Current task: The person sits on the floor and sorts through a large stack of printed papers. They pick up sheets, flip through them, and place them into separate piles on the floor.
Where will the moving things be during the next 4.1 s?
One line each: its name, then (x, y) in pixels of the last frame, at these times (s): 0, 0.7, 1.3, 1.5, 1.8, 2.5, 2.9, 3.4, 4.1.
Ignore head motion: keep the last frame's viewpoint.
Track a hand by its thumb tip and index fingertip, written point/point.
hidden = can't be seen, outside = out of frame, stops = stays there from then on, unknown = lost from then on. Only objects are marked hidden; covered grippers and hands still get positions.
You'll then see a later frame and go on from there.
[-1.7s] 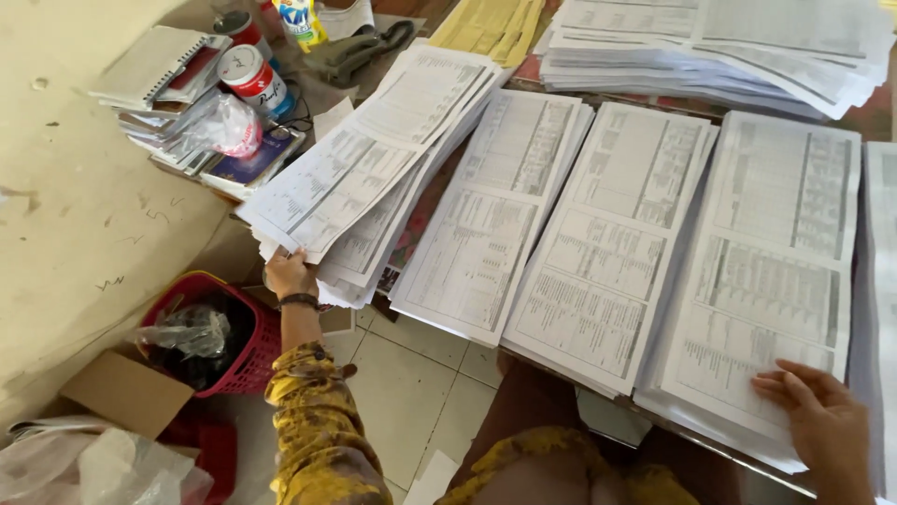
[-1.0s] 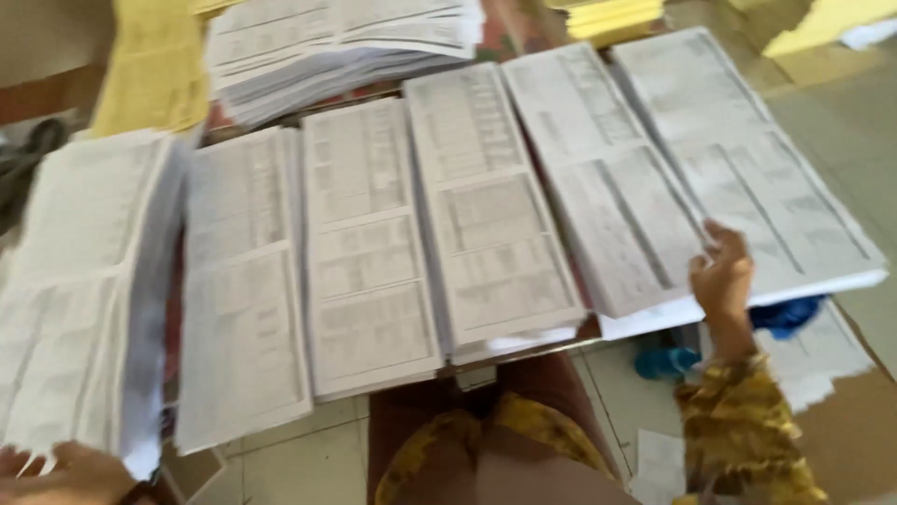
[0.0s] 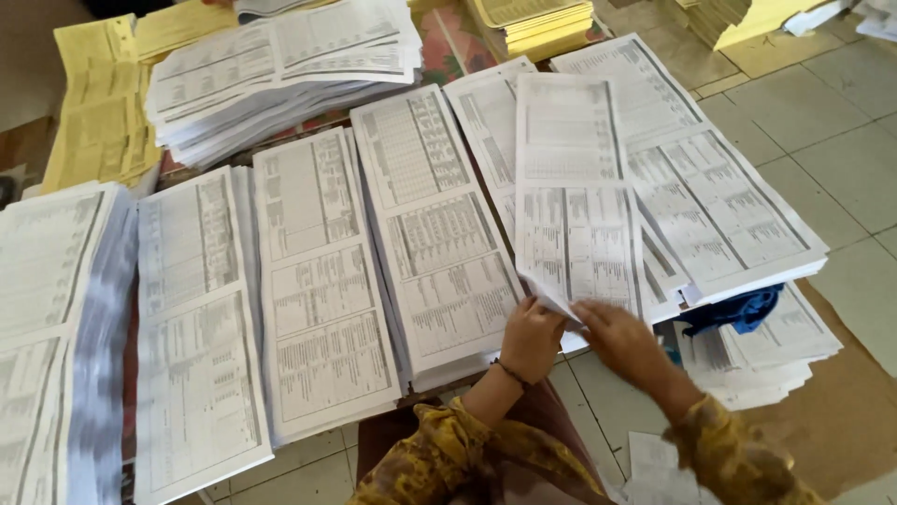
set of printed white forms: (577, 189) (464, 207) (371, 204) (312, 267) (332, 278) (149, 259) (207, 324) (199, 340) (324, 408)
left hand: (569, 322)/(568, 319) (436, 357)/(436, 353) (334, 427)/(321, 398) (335, 395)/(333, 388) (285, 448)/(214, 397) (261, 433)/(270, 410) outside (259, 478)/(255, 453) outside
right hand: (585, 323)/(574, 303) (480, 336)/(458, 320) (405, 289)/(374, 285) (339, 402)/(331, 386) (392, 300)/(392, 293) (141, 335)/(191, 307) (290, 437)/(233, 444) (267, 440)/(252, 438) (497, 265)/(493, 269)

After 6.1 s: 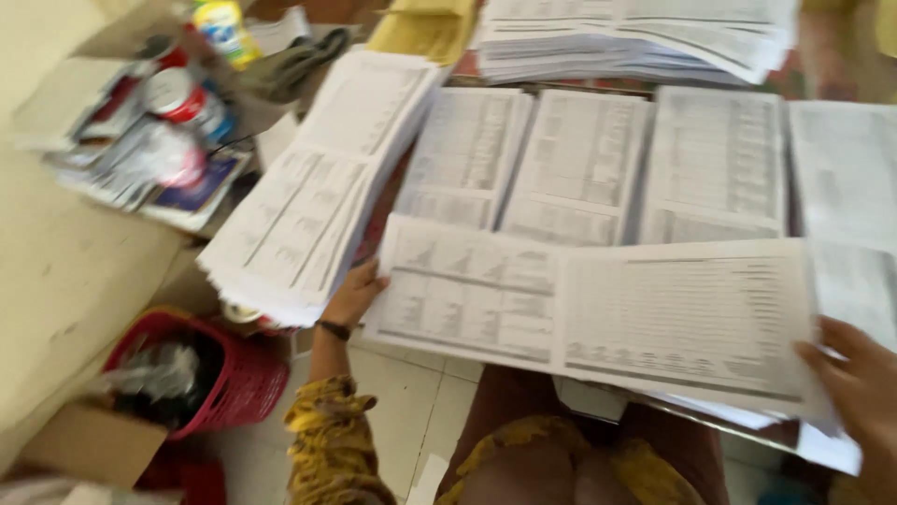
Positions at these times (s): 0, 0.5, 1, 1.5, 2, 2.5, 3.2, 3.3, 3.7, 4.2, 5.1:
set of printed white forms: (568, 309) (590, 261) (502, 235) (330, 140) (335, 154) stops
set of printed white forms: hidden hidden hidden hidden hidden outside outside outside outside (749, 245) (737, 229)
left hand: (389, 278)/(395, 263) (395, 274)/(403, 267) (308, 316)/(314, 293) (282, 281)/(256, 283) (267, 285)/(256, 270) (539, 263)/(545, 249) (838, 433)/(833, 427) (829, 418)/(832, 415) (673, 393)/(683, 324) (621, 360)/(626, 319) (514, 352)/(521, 333)

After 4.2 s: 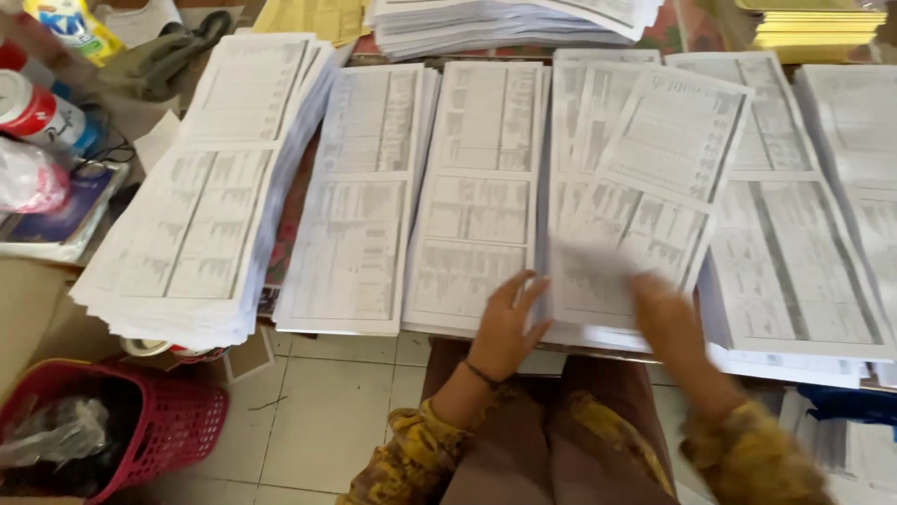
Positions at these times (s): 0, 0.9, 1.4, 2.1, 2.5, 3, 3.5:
set of printed white forms: (652, 194) (639, 179) (638, 181) (526, 166) (511, 190) (456, 100) (413, 214)
left hand: (549, 321)/(548, 280) (449, 332)/(451, 312) (449, 337)/(445, 301) (429, 313)/(435, 320) (376, 350)/(360, 318) (424, 321)/(426, 312) (364, 390)/(305, 393)
right hand: (645, 301)/(633, 285) (591, 334)/(591, 324) (598, 326)/(595, 322) (484, 303)/(472, 283) (552, 227)/(560, 205) (440, 166)/(420, 152) (393, 362)/(375, 356)

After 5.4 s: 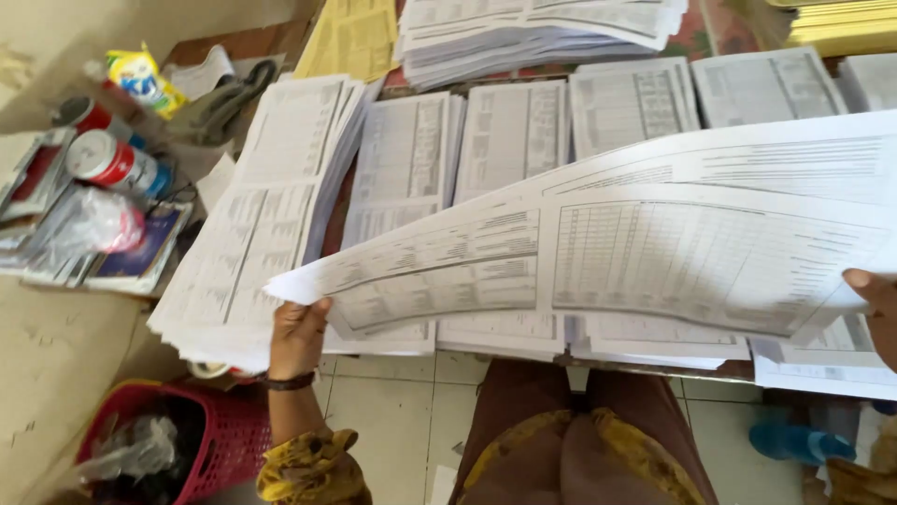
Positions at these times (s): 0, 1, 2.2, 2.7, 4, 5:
set of printed white forms: (554, 252) (536, 304) (549, 292) (369, 160) (273, 184) (273, 184)
left hand: (328, 302)/(332, 282) (376, 287)/(374, 288) (373, 307)/(380, 288) (225, 316)/(215, 306) (220, 336)/(215, 321) (785, 361)/(802, 343)
right hand: (840, 306)/(838, 258) (742, 294)/(748, 271) unknown

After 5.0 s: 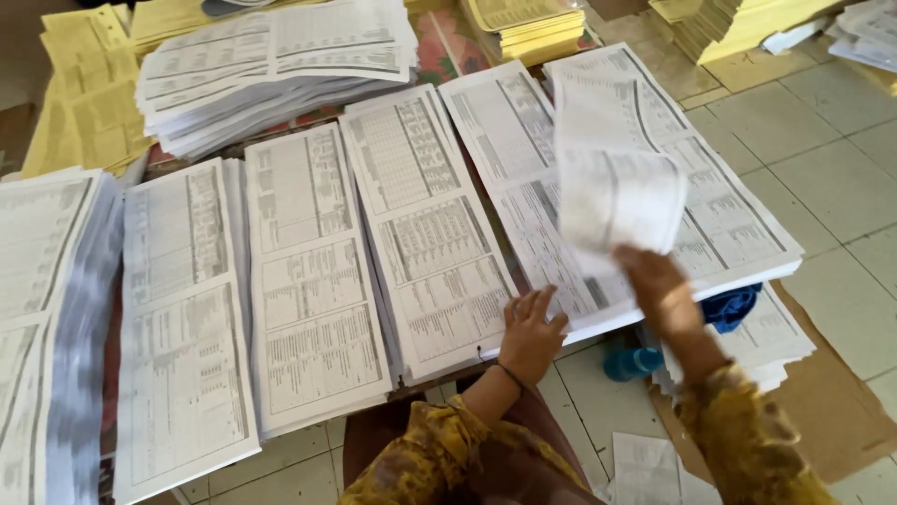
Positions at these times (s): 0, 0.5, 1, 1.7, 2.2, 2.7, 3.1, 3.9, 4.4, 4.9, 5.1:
set of printed white forms: (617, 168) (566, 185) (422, 219) (322, 239) (332, 256) (276, 188) (225, 311) (202, 356) (256, 400) (323, 336) (327, 290)
left hand: (560, 335)/(563, 318) (497, 339)/(475, 299) (429, 368)/(433, 344) (313, 419)/(315, 407) (237, 476)/(217, 440) (197, 418)/(194, 398) (274, 489)/(263, 485) outside/(229, 490) outside (65, 492)/(57, 456) (39, 475)/(35, 475)
right hand: (624, 263)/(615, 252) (652, 220)/(650, 189) (461, 364)/(445, 338) (343, 373)/(326, 370) (383, 265)/(386, 246) (284, 176)/(269, 171) (225, 442)/(160, 482) outside/(197, 484) (436, 239)/(404, 259) (528, 241)/(525, 230) (558, 222)/(562, 222)

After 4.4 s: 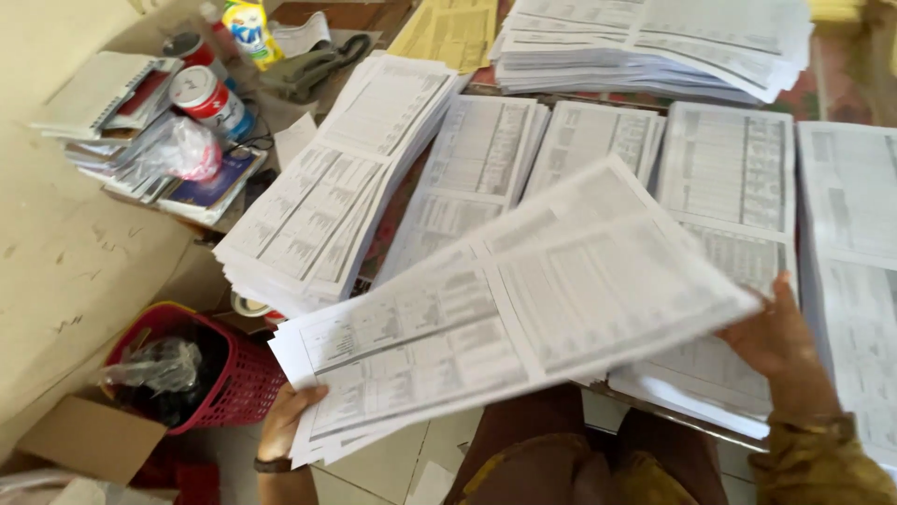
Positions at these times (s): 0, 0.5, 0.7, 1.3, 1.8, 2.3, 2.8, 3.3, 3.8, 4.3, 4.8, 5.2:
set of printed white forms: (512, 309) (594, 293) (609, 257) (569, 302) (572, 319) (571, 315) (604, 262) (591, 304) (411, 156) (348, 156) (395, 148) (395, 148)
left hand: (326, 390)/(336, 368) (388, 286)/(396, 259) (386, 264)/(387, 263) (409, 265)/(411, 256) (423, 277)/(416, 283) (416, 283)/(424, 275) (403, 267)/(403, 246) (413, 289)/(422, 277) (296, 290)/(290, 280) (299, 267)/(281, 261) (280, 295)/(268, 280) (609, 277)/(611, 258)
right hand: (785, 272)/(712, 271) (885, 335)/(884, 321) outside (798, 342)/(808, 327) (769, 348)/(784, 333) (777, 349)/(779, 330) (870, 351)/(890, 371) unknown

